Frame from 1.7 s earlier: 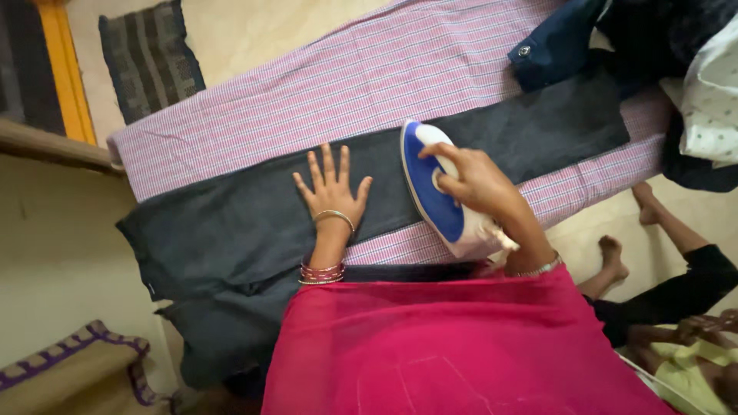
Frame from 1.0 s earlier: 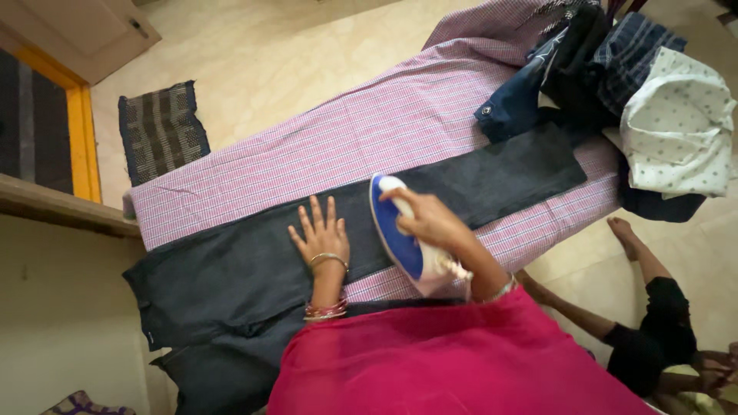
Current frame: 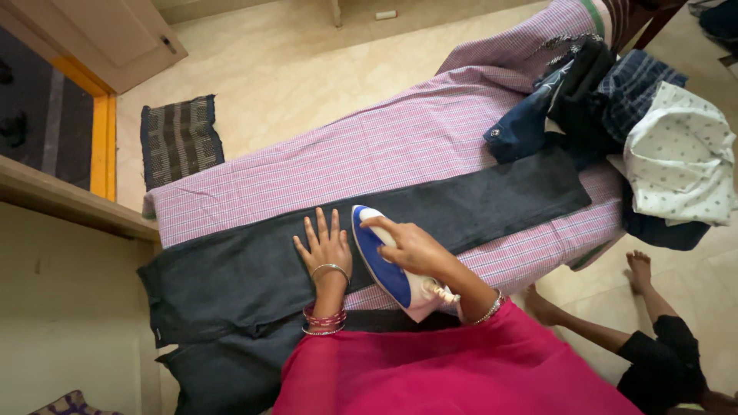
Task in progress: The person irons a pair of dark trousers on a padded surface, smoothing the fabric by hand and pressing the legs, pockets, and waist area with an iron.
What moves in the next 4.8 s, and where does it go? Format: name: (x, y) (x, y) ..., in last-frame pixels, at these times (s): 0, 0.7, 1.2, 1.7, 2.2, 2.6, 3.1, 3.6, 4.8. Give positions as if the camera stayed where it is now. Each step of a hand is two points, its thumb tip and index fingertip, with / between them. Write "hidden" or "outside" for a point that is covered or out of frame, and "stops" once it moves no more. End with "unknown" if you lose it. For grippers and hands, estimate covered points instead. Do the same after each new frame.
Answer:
blue and white iron: (392, 262) (383, 250) (388, 254) (384, 245) (389, 250) (396, 256) (396, 251) (397, 235) (424, 240)
left hand: (344, 233)/(334, 210) (343, 233)/(334, 211) (343, 233)/(334, 211) (342, 232)/(333, 210) (343, 232)/(334, 209) (345, 233)/(334, 210) (359, 245)/(347, 221) stops
right hand: (380, 251)/(363, 223) (369, 233)/(353, 203) (376, 237)/(360, 208) (372, 227)/(358, 197) (378, 234)/(363, 204) (385, 241)/(371, 211) (386, 232)/(374, 202) (387, 214)/(374, 186) (415, 219)/(405, 189)

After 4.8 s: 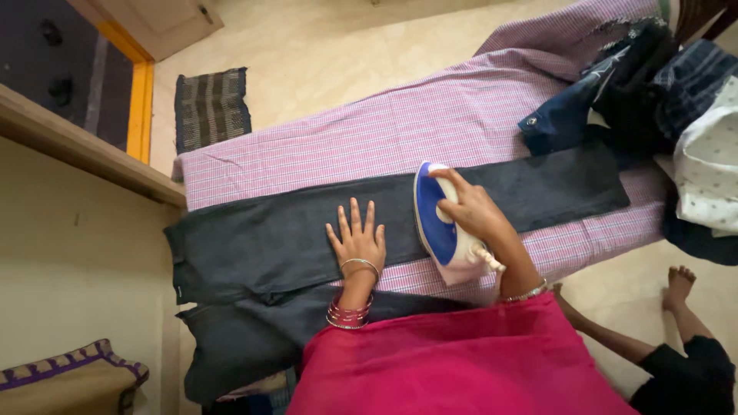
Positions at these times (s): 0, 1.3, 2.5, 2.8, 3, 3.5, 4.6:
blue and white iron: (447, 224) (446, 220) (422, 219) (451, 240) (446, 213) (458, 236) (415, 212)
left hand: (381, 227)/(370, 202) (148, 261)/(122, 271) (385, 218)/(381, 193) (388, 216)/(382, 192) (386, 214)/(381, 190) (386, 215)/(380, 190) (376, 220)/(379, 192)
right hand: (440, 201)/(433, 170) (437, 206)/(436, 173) (421, 210)/(407, 179) (454, 234)/(438, 200) (447, 205)/(433, 173) (456, 226)/(441, 193) (410, 198)/(395, 165)

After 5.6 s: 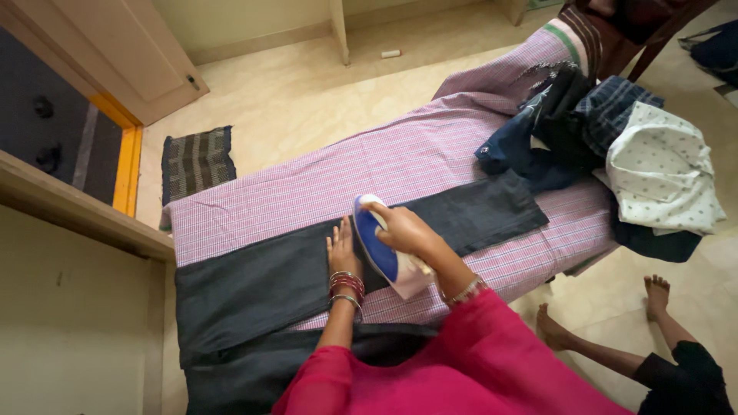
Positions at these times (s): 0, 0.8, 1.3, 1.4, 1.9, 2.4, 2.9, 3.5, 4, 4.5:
blue and white iron: (384, 246) (401, 242) (411, 238) (410, 233) (433, 261) (419, 226) (423, 257) (396, 246) (377, 219) (402, 207)
left hand: (350, 246)/(343, 215) (363, 247)/(358, 225) (366, 245)/(359, 226) (367, 246)/(359, 227) (368, 245)/(360, 225) (392, 312)/(391, 291) (312, 305)/(295, 287) (319, 254)/(309, 239) (315, 257)/(300, 237) (326, 256)/(298, 238)
right hand: (381, 231)/(361, 204) (397, 230)/(379, 202) (408, 228)/(392, 199) (408, 224)/(394, 195) (433, 254)/(420, 224) (418, 220)/(402, 176) (421, 268)/(408, 241) (389, 254)/(392, 229) (358, 186)/(371, 202) (382, 177)/(394, 186)

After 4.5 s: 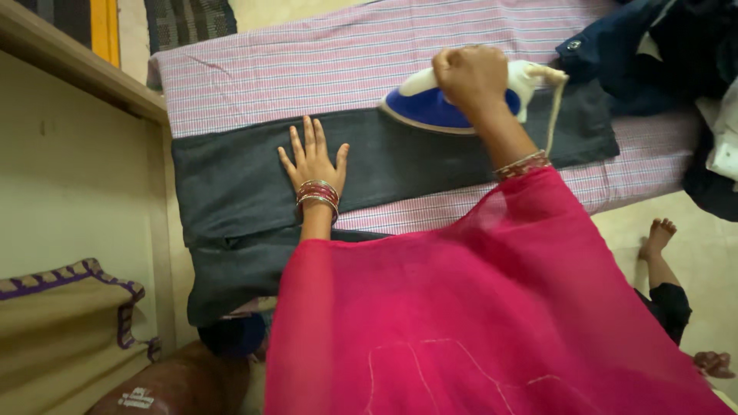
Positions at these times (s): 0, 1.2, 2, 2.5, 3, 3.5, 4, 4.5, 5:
blue and white iron: (452, 100) (448, 210) (464, 175) (447, 169) (399, 161) (400, 154) (408, 159) (420, 136) (464, 170)
dark grey trousers: (356, 161) (356, 161) (356, 161) (331, 159) (305, 157) (295, 164) (321, 164) stops
left hand: (348, 145)/(317, 118) (377, 138)/(367, 109) (282, 121)/(258, 119) (172, 117)/(159, 138) (277, 212)/(271, 188) (212, 233)/(202, 217) (244, 211)/(221, 183) (382, 141)/(372, 111) (412, 161)/(381, 111)
right hand: (438, 53)/(449, 69) (429, 173)/(417, 172) (459, 155)/(443, 116) (446, 170)/(430, 133) (401, 159)/(381, 124) (401, 145)/(386, 110) (405, 152)/(391, 115) (424, 130)/(407, 86) (472, 169)/(459, 124)

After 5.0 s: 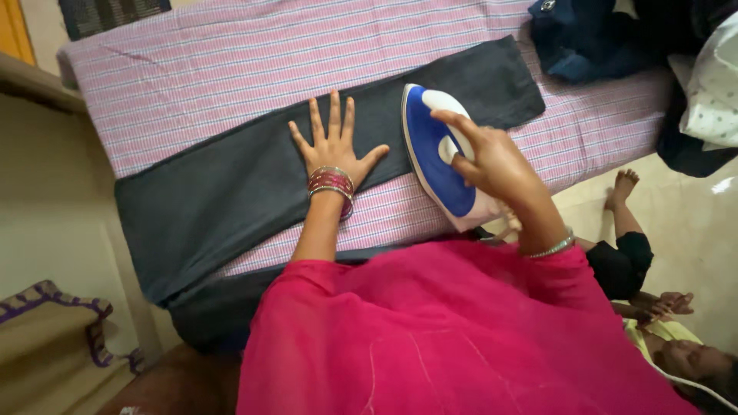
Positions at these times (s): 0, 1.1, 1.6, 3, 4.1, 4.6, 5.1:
blue and white iron: (445, 157) (423, 138) (415, 130) (414, 79) (408, 163) (426, 195) (372, 147)
left hand: (388, 149)/(347, 96) (330, 208)/(280, 154) (293, 182)/(272, 154) (312, 165)/(249, 132) (295, 158)/(255, 130) (308, 168)/(279, 129) (320, 174)/(283, 129)
right hand: (453, 155)/(435, 107) (394, 108)/(403, 118) (389, 114)/(399, 116) (392, 31)/(402, 39) (373, 121)/(401, 127) (429, 202)/(398, 175) (367, 145)/(335, 102)

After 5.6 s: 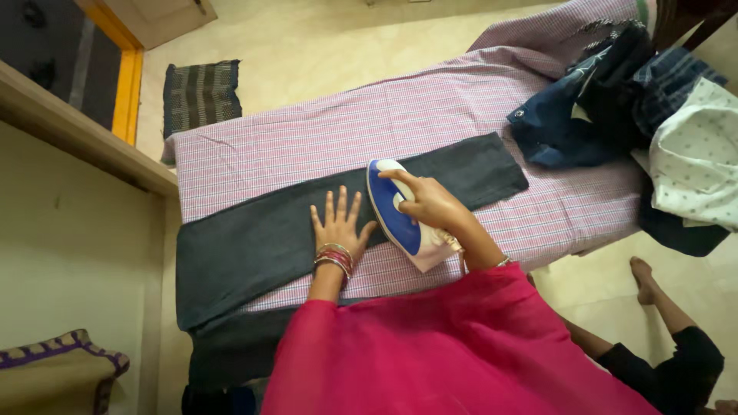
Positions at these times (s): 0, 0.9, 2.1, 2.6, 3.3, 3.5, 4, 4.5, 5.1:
blue and white iron: (405, 214) (407, 212) (408, 216) (389, 229) (389, 194) (416, 221) (420, 174) (442, 164) (462, 159)
left hand: (375, 224)/(357, 193) (381, 233)/(368, 201) (297, 273)/(288, 285) (332, 244)/(326, 225) (359, 201)/(347, 178) (366, 203)/(353, 179) (369, 201)/(352, 175) (414, 215)/(395, 175) (403, 218)/(377, 179)
right hand: (401, 209)/(379, 175) (405, 206)/(381, 176) (401, 206)/(388, 176) (381, 221)/(365, 192) (388, 186)/(371, 156) (412, 215)/(395, 183) (420, 165)/(410, 133) (443, 153)/(435, 121) (468, 144)/(453, 112)

